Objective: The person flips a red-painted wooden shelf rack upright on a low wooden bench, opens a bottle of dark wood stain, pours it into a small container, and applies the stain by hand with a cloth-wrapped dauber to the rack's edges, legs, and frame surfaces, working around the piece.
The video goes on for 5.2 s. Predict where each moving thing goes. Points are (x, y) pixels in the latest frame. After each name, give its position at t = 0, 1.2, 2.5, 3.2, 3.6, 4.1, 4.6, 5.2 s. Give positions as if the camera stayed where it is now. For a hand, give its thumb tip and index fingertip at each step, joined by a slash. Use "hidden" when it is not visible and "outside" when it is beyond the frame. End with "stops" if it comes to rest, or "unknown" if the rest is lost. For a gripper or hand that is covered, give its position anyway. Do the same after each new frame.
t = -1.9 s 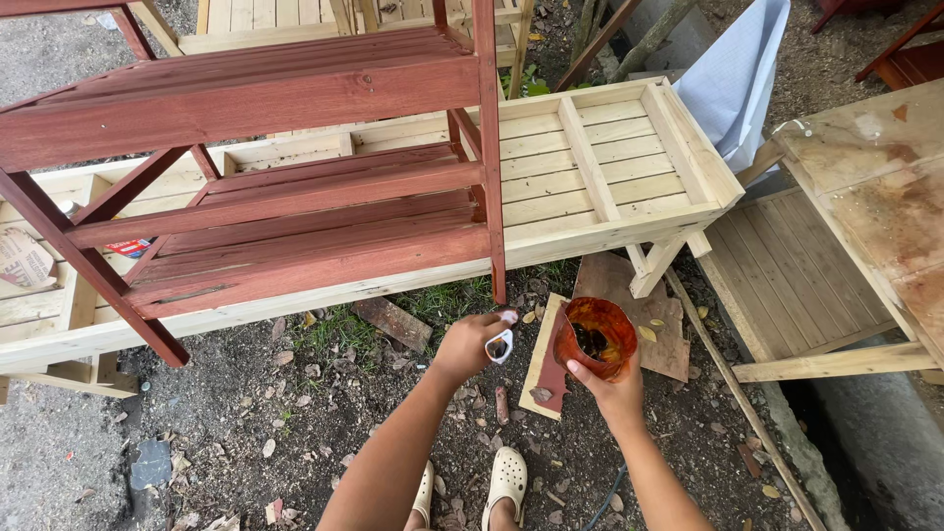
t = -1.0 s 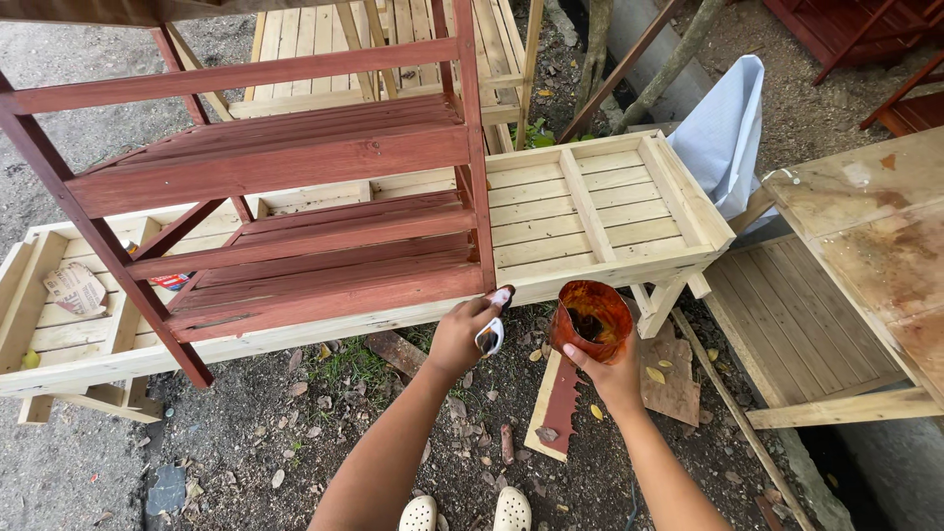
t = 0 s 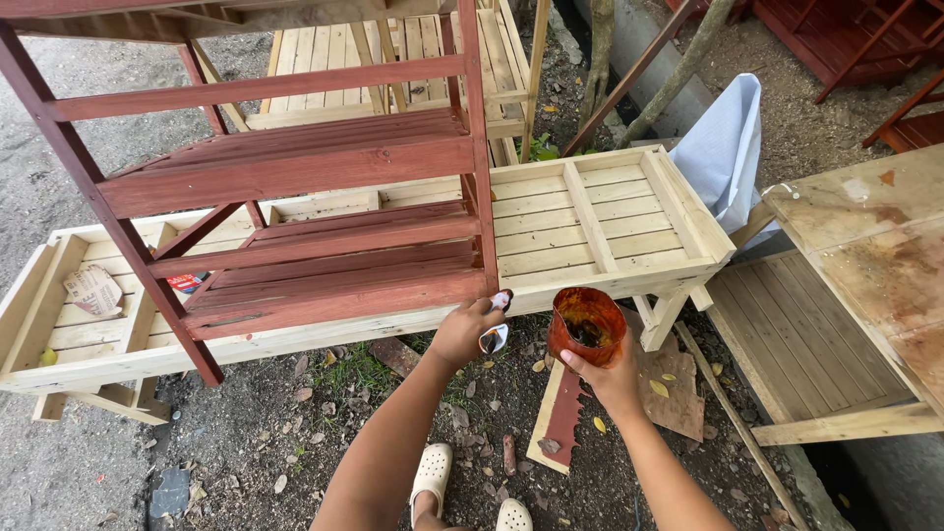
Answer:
black paintbrush wrapped in white cloth: (494, 327) (475, 64) outside outside outside outside outside (479, 89)
red-stained cut plastic container: (587, 329) (566, 160) (570, 75) (580, 98) (566, 113) (580, 132) (559, 159) (570, 203)
left hand: (492, 333)/(497, 323) (479, 73)/(478, 55) outside outside outside outside outside (485, 101)/(479, 84)
right hand: (564, 352)/(600, 314) (539, 185)/(580, 144) (539, 103)/(587, 59) (551, 121)/(597, 82) (539, 138)/(581, 97) (551, 153)/(595, 114) (536, 181)/(574, 142) (545, 227)/(583, 187)

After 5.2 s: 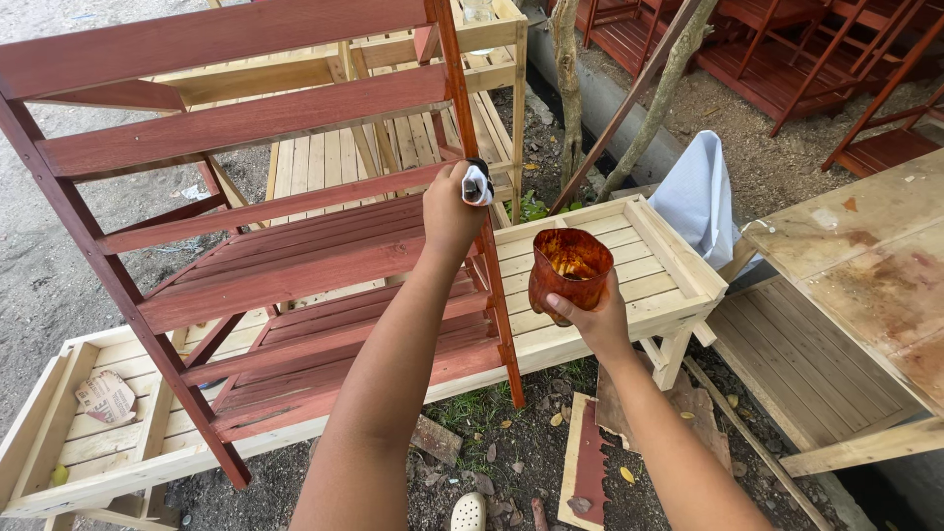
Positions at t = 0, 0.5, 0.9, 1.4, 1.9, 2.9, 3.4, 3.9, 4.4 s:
black paintbrush wrapped in white cloth: (475, 181) (489, 248) (500, 303) (510, 354) (515, 419) (433, 427) (409, 377) (477, 345) (474, 331)
red-stained cut plastic container: (569, 273) (569, 309) (575, 334) (582, 367) (592, 401) (551, 396) (538, 382) (598, 384) (588, 380)
left hand: (481, 191)/(475, 178) (496, 251)/(488, 235) (504, 309)/(498, 293) (511, 364)/(508, 346) (513, 430)/(515, 408) (446, 420)/(433, 418) (412, 369)/(406, 369) (473, 329)/(479, 328) (481, 321)/(471, 323)
right hand: (551, 297)/(578, 256) (554, 334)/(580, 293) (558, 360)/(584, 319) (566, 389)/(592, 350) (577, 425)/(601, 386) (536, 428)/(567, 377) (519, 410)/(551, 366) (571, 404)/(612, 369) (564, 403)/(602, 364)

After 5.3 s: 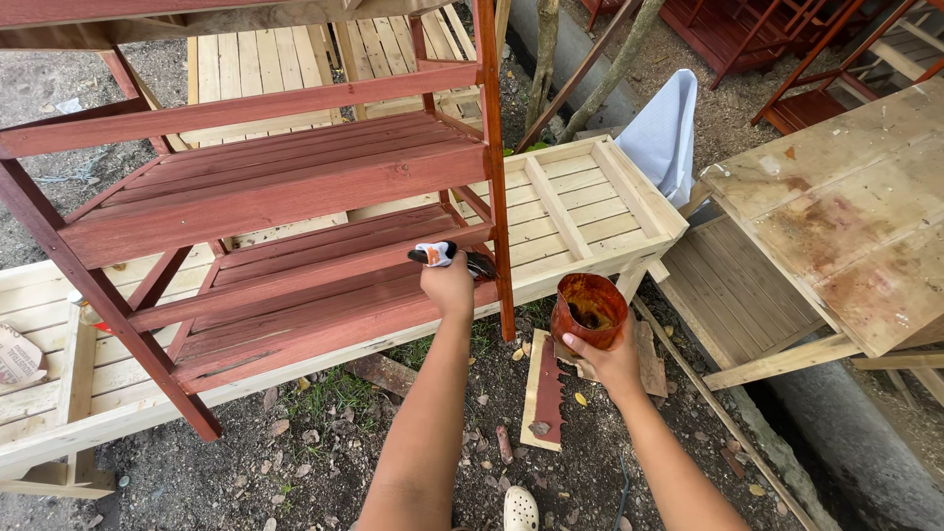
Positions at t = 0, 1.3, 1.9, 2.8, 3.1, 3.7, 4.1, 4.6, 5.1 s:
black paintbrush wrapped in white cloth: (447, 257) (464, 230) (431, 214) (438, 211) (431, 200) (460, 223) (457, 222) (446, 147) (461, 138)
red-stained cut plastic container: (588, 313) (584, 280) (561, 244) (581, 253) (577, 247) (564, 252) (587, 253) (596, 240) (599, 230)
left hand: (463, 250)/(457, 251) (456, 210)/(463, 212) (448, 203)/(443, 207) (450, 203)/(443, 205) (444, 196)/(438, 198) (463, 212)/(465, 216) (461, 205)/(467, 207) (452, 132)/(449, 134) (463, 125)/(464, 126)
right hand: (566, 337)/(603, 299) (557, 303)/(600, 270) (539, 270)/(574, 231) (559, 278)/(594, 238) (555, 272)/(591, 233) (538, 274)/(586, 242) (555, 271)/(609, 242) (561, 258)/(620, 232) (565, 248)/(623, 221)

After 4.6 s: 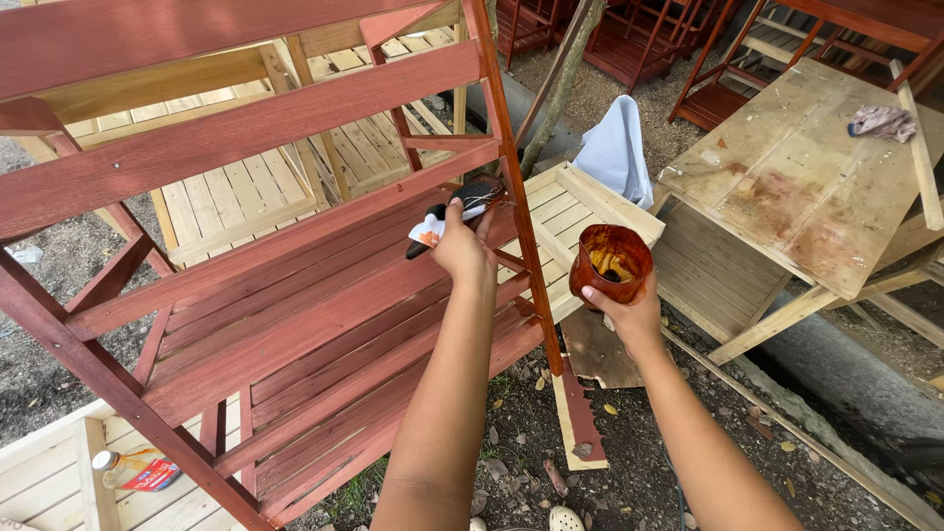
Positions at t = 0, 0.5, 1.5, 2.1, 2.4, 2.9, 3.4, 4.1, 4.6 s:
black paintbrush wrapped in white cloth: (454, 215) (462, 203) (460, 203) (475, 214) (455, 189) (464, 181) (452, 205) (456, 193) (492, 167)
red-stained cut plastic container: (611, 265) (611, 256) (591, 253) (621, 250) (609, 253) (589, 249) (598, 249) (591, 254) (612, 261)
left hand: (458, 201)/(454, 203) (463, 192)/(462, 192) (457, 190)/(459, 191) (466, 195)/(475, 189) (463, 177)/(448, 179) (476, 175)/(470, 181) (453, 188)/(455, 190) (466, 184)/(462, 185) (503, 173)/(490, 169)
right hand: (587, 290)/(628, 253) (587, 280)/(628, 243) (568, 276)/(605, 238) (597, 274)/(636, 236) (585, 277)/(622, 239) (567, 275)/(603, 236) (576, 272)/(613, 233) (568, 277)/(611, 242) (588, 285)/(628, 249)

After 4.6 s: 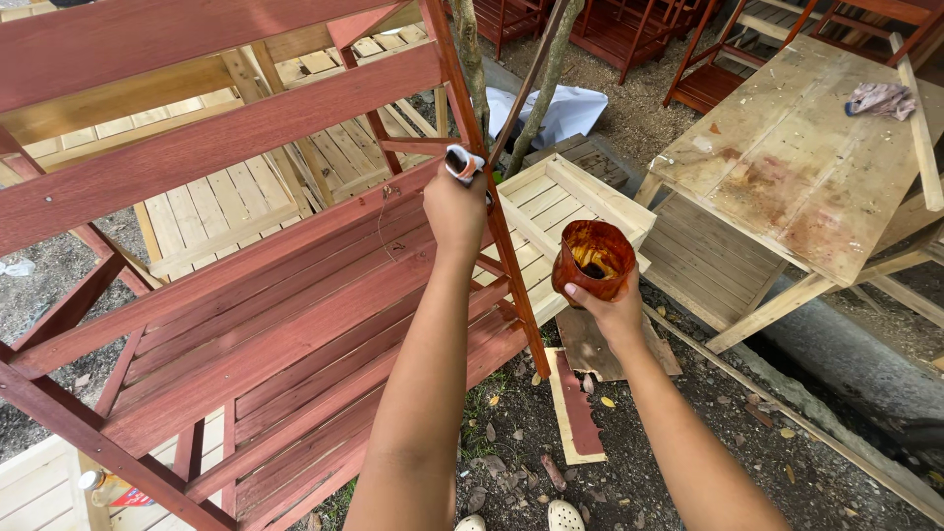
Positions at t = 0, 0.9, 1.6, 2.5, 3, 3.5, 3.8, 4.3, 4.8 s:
black paintbrush wrapped in white cloth: (466, 168) (447, 178) (446, 279) (469, 277) (473, 288) (438, 225) (400, 159) (416, 142) (399, 136)
red-stained cut plastic container: (594, 261) (600, 258) (602, 266) (599, 273) (593, 272) (573, 255) (575, 217) (585, 200) (571, 203)
left hand: (477, 174)/(464, 171) (462, 175)/(455, 173) (450, 261)/(452, 268) (490, 275)/(480, 264) (492, 293)/(476, 278) (452, 219)/(435, 220) (398, 142)/(401, 146) (407, 118)/(422, 120) (398, 114)/(400, 120)
right hand: (569, 286)/(611, 247) (576, 283)/(614, 243) (576, 290)/(617, 252) (574, 298)/(614, 257) (568, 297)/(609, 258) (547, 279)/(589, 239) (550, 243)/(589, 204) (559, 225)/(598, 184) (547, 228)/(584, 187)

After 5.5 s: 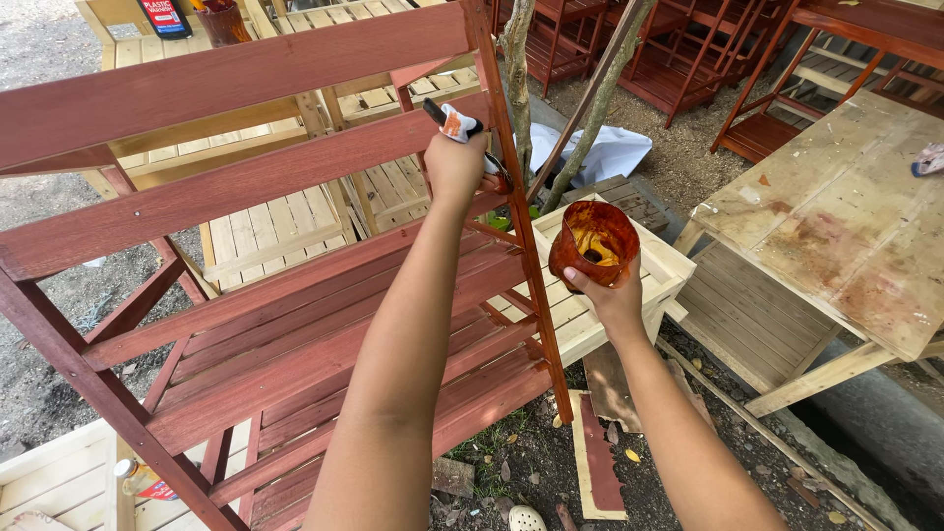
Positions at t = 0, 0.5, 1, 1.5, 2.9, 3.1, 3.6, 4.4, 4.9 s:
black paintbrush wrapped in white cloth: (463, 136) (451, 140) (473, 131) (424, 117) (405, 60) (418, 57) (420, 45) (413, 65) (424, 176)
red-stained cut plastic container: (594, 246) (598, 243) (595, 243) (609, 232) (579, 198) (588, 198) (592, 197) (602, 218) (594, 266)
left hand: (477, 135)/(478, 142) (467, 135)/(463, 137) (487, 133)/(477, 135) (429, 97)/(430, 106) (417, 39)/(424, 55) (429, 42)/(435, 63) (418, 20)/(430, 44) (424, 51)/(427, 64) (447, 171)/(432, 157)
right hand: (569, 271)/(609, 231) (574, 268)/(614, 229) (570, 268)/(610, 230) (584, 256)/(622, 218) (555, 226)/(591, 186) (561, 225)/(597, 186) (564, 227)/(601, 188) (574, 246)/(613, 205) (567, 291)/(608, 253)

